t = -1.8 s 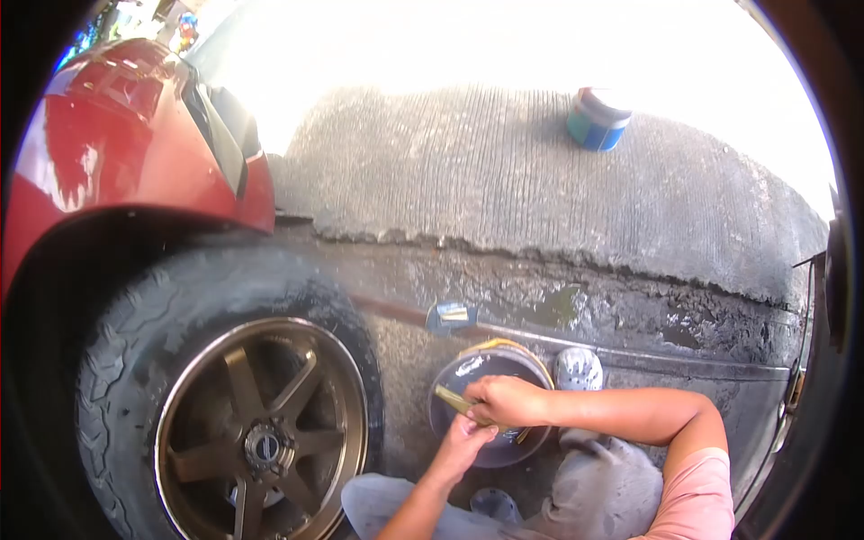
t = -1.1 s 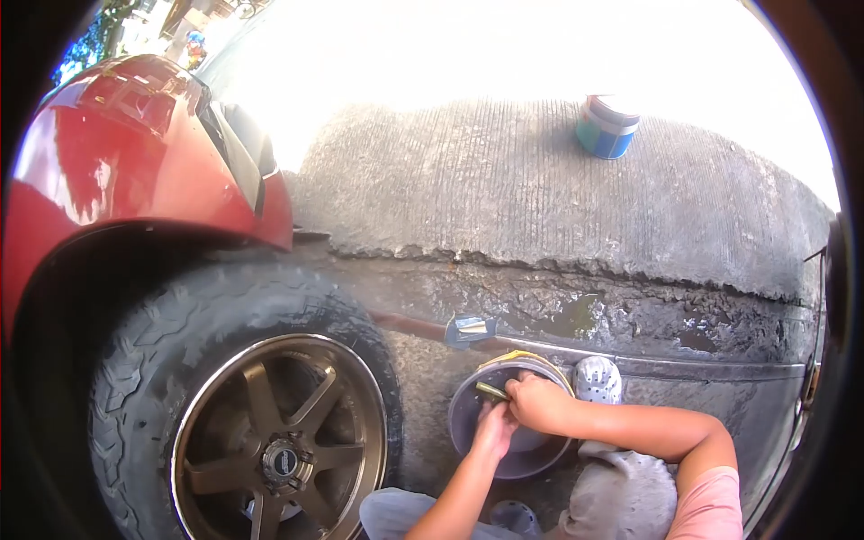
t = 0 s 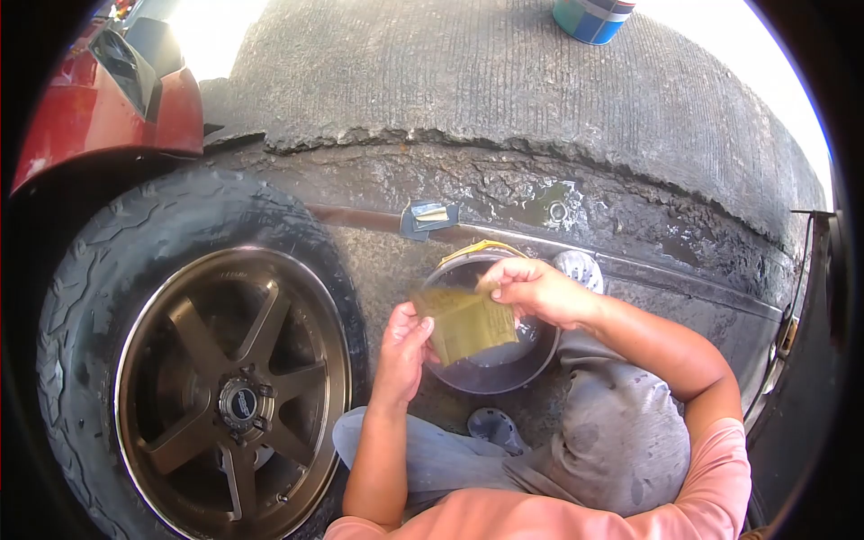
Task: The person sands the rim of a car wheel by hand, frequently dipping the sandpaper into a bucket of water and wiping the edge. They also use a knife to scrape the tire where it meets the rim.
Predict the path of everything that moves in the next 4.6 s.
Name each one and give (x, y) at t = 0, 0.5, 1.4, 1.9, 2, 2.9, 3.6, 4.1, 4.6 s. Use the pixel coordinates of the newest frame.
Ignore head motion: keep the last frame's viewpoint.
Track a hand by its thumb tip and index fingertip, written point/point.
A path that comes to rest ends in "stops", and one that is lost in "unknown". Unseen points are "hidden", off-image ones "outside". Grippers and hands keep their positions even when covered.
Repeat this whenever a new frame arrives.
gray sandpaper sheet with olive-yellow backing: (466, 323) (464, 320) (468, 329) (376, 333) (339, 338) (326, 289) (328, 297) (312, 280) (350, 318)
left hand: (425, 319)/(430, 314) (437, 318)/(426, 304) (438, 342)/(434, 333) (373, 372)/(370, 353) (376, 376)/(372, 357) (378, 364)/(376, 348) stops
right hand: (493, 295)/(482, 290) (499, 301)/(487, 289) (486, 340)/(474, 329) (384, 339)/(391, 329) (342, 343)/(349, 335) (322, 304)/(324, 282) (328, 306)/(326, 287) (315, 292)/(315, 276) (352, 303)/(349, 303)

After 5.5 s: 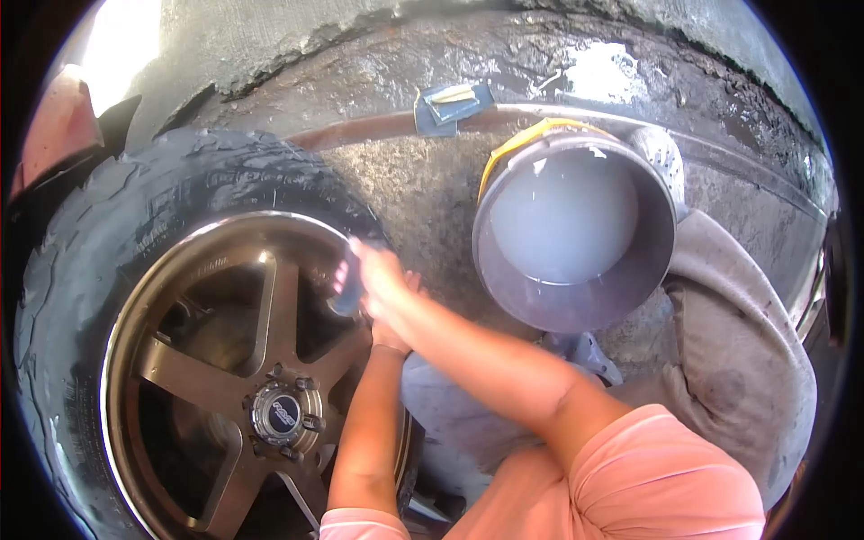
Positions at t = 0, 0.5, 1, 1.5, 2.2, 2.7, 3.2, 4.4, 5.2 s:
gray sandpaper sheet with olive-yellow backing: (351, 279) (346, 278) (316, 256) (298, 214) (368, 246) (256, 217) (184, 255) (120, 385) (268, 221)
left hand: (404, 300)/(403, 284) (427, 308)/(420, 292) (426, 309)/(422, 287) (433, 307)/(425, 281) (430, 304)/(423, 282) (429, 311)/(421, 281) (428, 308)/(419, 280) (425, 301)/(421, 279) (425, 309)/(424, 283)
right hand: (354, 238)/(348, 251) (351, 235)/(343, 249) (308, 208)/(306, 224) (302, 218)/(297, 210) (364, 247)/(361, 240) (255, 226)/(248, 214) (182, 260)/(172, 251) (126, 402)/(106, 400) (271, 231)/(253, 214)

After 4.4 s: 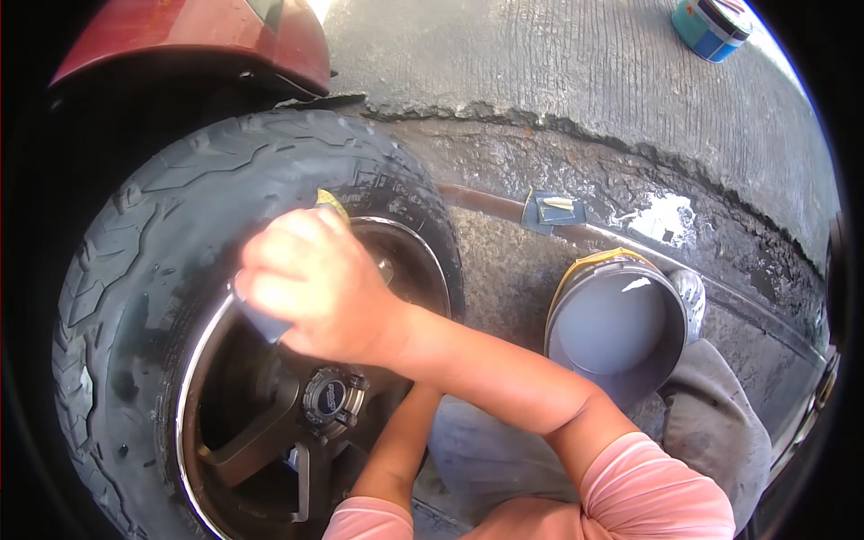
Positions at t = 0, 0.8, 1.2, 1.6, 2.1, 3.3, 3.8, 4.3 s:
gray sandpaper sheet with olive-yellow backing: (277, 290) (420, 240) (424, 234) (595, 345) (523, 333) (387, 198) stops
left hand: (473, 356)/(475, 338) (472, 362)/(479, 341) (473, 362)/(471, 349) (472, 362)/(469, 349) (472, 365)/(468, 352) (532, 407)/(527, 389) (587, 384)/(545, 370) (588, 385)/(546, 371)
right hand: (266, 307)/(254, 293) (416, 248)/(414, 229) (425, 251)/(431, 233) (608, 350)/(607, 351) (535, 332)/(533, 329) (386, 217)/(384, 197) (381, 222)/(383, 197) (383, 224)/(383, 201)

